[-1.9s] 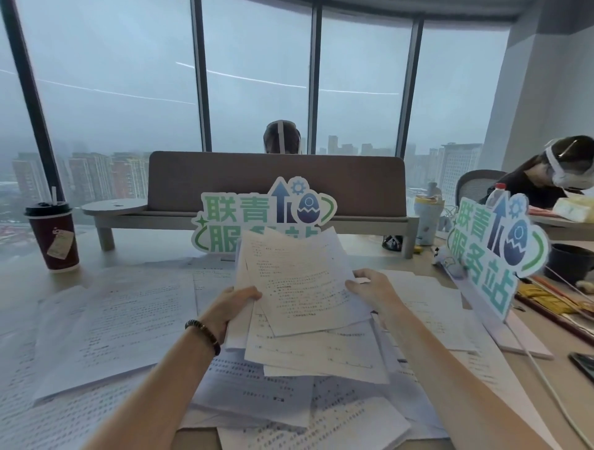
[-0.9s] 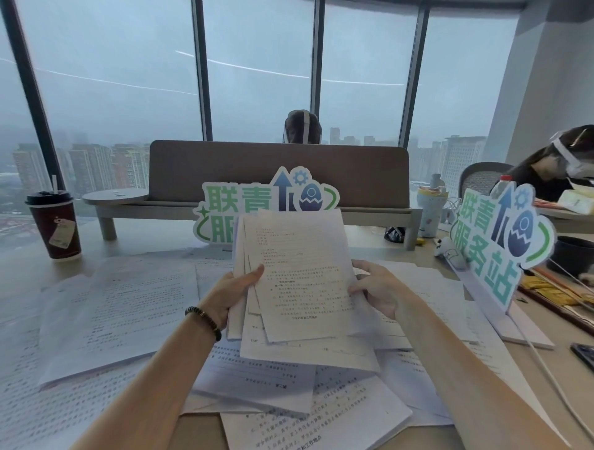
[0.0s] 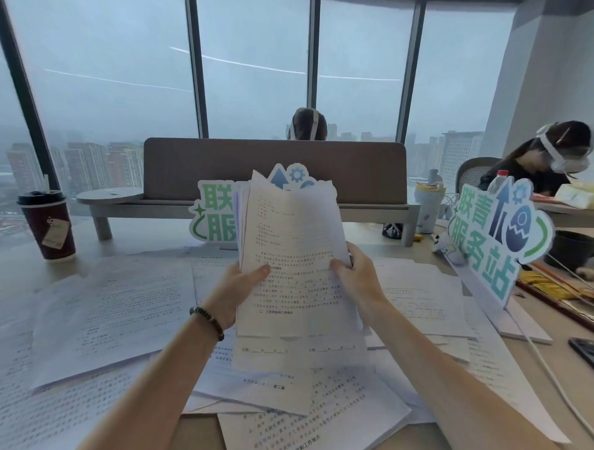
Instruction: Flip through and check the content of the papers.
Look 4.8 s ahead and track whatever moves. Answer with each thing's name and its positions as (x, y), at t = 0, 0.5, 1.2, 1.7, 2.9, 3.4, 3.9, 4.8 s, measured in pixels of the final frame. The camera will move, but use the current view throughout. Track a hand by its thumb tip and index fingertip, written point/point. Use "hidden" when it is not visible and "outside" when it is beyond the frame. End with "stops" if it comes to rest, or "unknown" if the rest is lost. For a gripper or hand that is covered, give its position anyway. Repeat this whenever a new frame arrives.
stack of printed papers: (295, 271) (296, 207) (295, 240) (296, 239) (283, 286) (275, 302) (267, 297) (269, 298)
bunch of printed sheets: (416, 299) (416, 299) (416, 299) (416, 299) (416, 299) (416, 299) (397, 300) (395, 296)
left hand: (269, 268)/(275, 264) (264, 231)/(264, 225) (266, 241)/(270, 241) (262, 229)/(271, 228) (258, 279)/(261, 284) (248, 289)/(248, 294) (237, 287)/(237, 293) (241, 286)/(244, 289)
right hand: (334, 259)/(330, 246) (342, 228)/(352, 187) (334, 220)/(368, 183) (330, 203)/(374, 160) (346, 263)/(351, 284) (359, 283)/(359, 282) (381, 289)/(400, 292) (409, 292)/(427, 286)

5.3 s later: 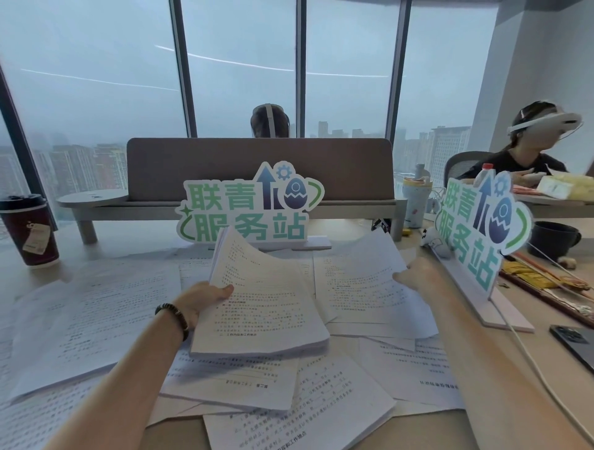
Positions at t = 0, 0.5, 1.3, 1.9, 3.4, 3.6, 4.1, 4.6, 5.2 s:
stack of printed papers: (262, 302) (264, 301) (268, 301) (268, 302) (283, 280) (286, 265) (285, 240) (283, 240) (283, 244)
bunch of printed sheets: (369, 288) (360, 274) (347, 204) (288, 274) hidden hidden hidden hidden hidden
left hand: (234, 292)/(236, 295) (237, 291)/(239, 293) (239, 289)/(246, 292) (241, 259)/(258, 262) (256, 273)/(262, 269) (256, 265)/(260, 257) (253, 252)/(258, 246) (258, 256)/(263, 249) (256, 262)/(262, 257)
right hand: (394, 277)/(407, 281) (386, 269)/(405, 249) (341, 182)/(342, 188) (332, 282)/(336, 273) (319, 278)/(315, 272) (320, 263)/(325, 249) (322, 227)/(348, 193) (319, 164)/(324, 126) (313, 234)/(323, 223)

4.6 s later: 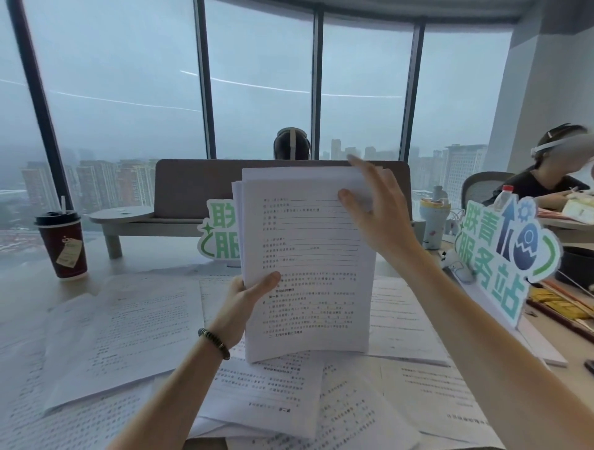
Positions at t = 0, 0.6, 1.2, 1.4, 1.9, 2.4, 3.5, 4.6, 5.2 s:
stack of printed papers: (306, 263) (305, 266) (289, 321) (291, 322) (291, 322) (291, 323) (290, 321) (291, 321) (290, 310)
bunch of printed sheets: (404, 320) (404, 320) (404, 320) (398, 323) (387, 320) (390, 322) (396, 322) (390, 281) (356, 196)
left hand: (281, 277)/(285, 270) (278, 283)/(284, 278) (258, 309)/(259, 317) (260, 311)/(261, 317) (262, 312)/(262, 318) (262, 312)/(263, 319) (263, 311)/(264, 315) (264, 310)/(265, 313) (265, 303)/(267, 305)
right hand: (343, 190)/(348, 154) (335, 257)/(344, 246) (376, 305)/(406, 309) (375, 306)/(394, 292) (378, 303)/(406, 298) (379, 316)/(414, 304) (417, 308)/(426, 303) (396, 249)/(405, 254) (371, 161)/(378, 169)

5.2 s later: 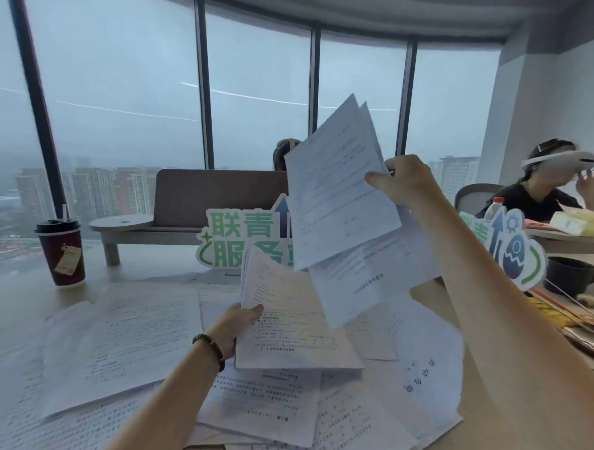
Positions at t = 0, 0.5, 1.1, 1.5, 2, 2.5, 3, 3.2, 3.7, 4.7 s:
stack of printed papers: (288, 317) (266, 315) (285, 314) (281, 306) (289, 303) (298, 297) (299, 296) (299, 276) (295, 264) (293, 271)
bunch of printed sheets: (353, 209) (323, 273) (331, 287) (329, 291) (310, 287) (307, 289) hidden hidden hidden hidden
left hand: (263, 310)/(265, 313) (271, 276)/(276, 283) (279, 310)/(282, 301) (269, 309)/(271, 301) (261, 295)/(262, 294) (256, 281)/(268, 285) (267, 295)/(270, 289) (267, 283)/(269, 274) (265, 276)/(273, 276) (268, 283)/(273, 282)
right hand: (367, 174)/(373, 181) (359, 261)/(358, 259) (372, 281)/(369, 292) (373, 286)/(369, 293) (353, 290)/(349, 300) (347, 289)/(342, 298) (336, 299)/(330, 292) (339, 285)/(336, 272) (328, 272)/(337, 259) (333, 201)/(324, 183)

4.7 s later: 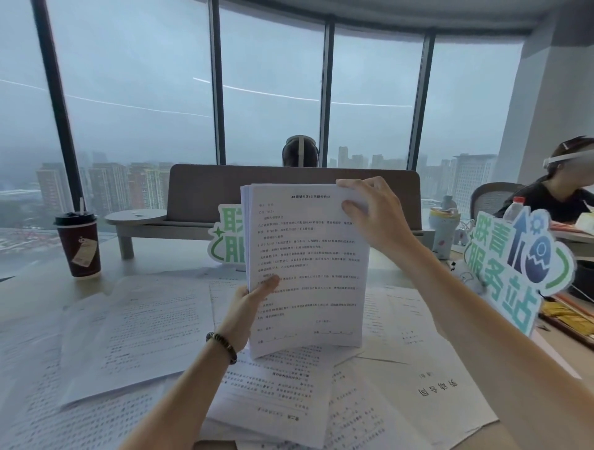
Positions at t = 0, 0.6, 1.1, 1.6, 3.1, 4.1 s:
stack of printed papers: (306, 269) (305, 267) (303, 330) (300, 328) (299, 318) (302, 330)
printed sheets with contract cover page: (401, 348) (401, 348) (401, 348) (412, 339) (403, 329) (412, 340)
left hand: (280, 280)/(285, 279) (280, 280)/(285, 278) (274, 315)/(275, 325) (275, 317)/(274, 328) (272, 309)/(277, 314) (279, 321)/(278, 325)
right hand: (348, 198)/(340, 179) (336, 273)/(342, 265) (375, 310)/(394, 321) (376, 317)/(403, 318) (411, 329)/(405, 320) (394, 303)/(396, 307)

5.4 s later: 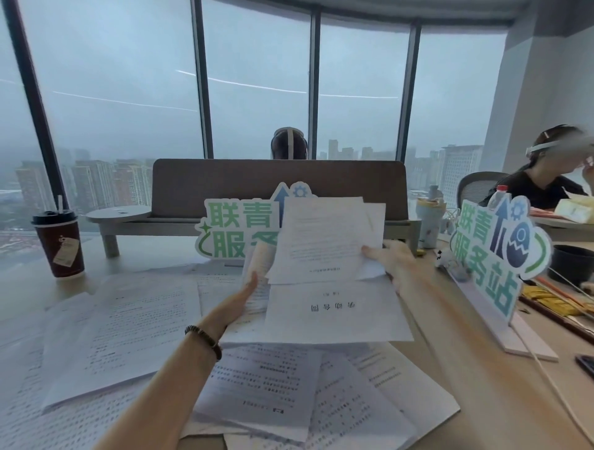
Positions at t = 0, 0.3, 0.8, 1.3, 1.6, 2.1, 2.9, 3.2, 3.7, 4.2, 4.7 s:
stack of printed papers: (260, 302) (281, 301) (276, 290) (295, 290) (300, 289) (301, 289) (298, 259) (292, 261) (289, 262) (275, 314) (275, 315)
printed sheets with contract cover page: (329, 269) (327, 295) (318, 285) (308, 288) (312, 287) hidden hidden hidden hidden hidden hidden
left hand: (264, 266)/(266, 276) (273, 305)/(277, 303) (257, 291)/(258, 289) (261, 276)/(268, 280) (264, 274)/(271, 279) (273, 291)/(276, 283) (263, 268)/(269, 265) (266, 272)/(271, 270) (263, 275)/(268, 276) (248, 304)/(243, 312) (248, 308)/(238, 314)
right hand: (361, 252)/(362, 248) (362, 276)/(362, 279) (368, 277)/(364, 277) (340, 291)/(336, 286) (346, 289)/(341, 280) (341, 285)/(339, 273) (333, 257)/(368, 213) (331, 255)/(354, 222) (330, 280)/(331, 266) (342, 291)/(351, 303) (346, 307)/(360, 309)

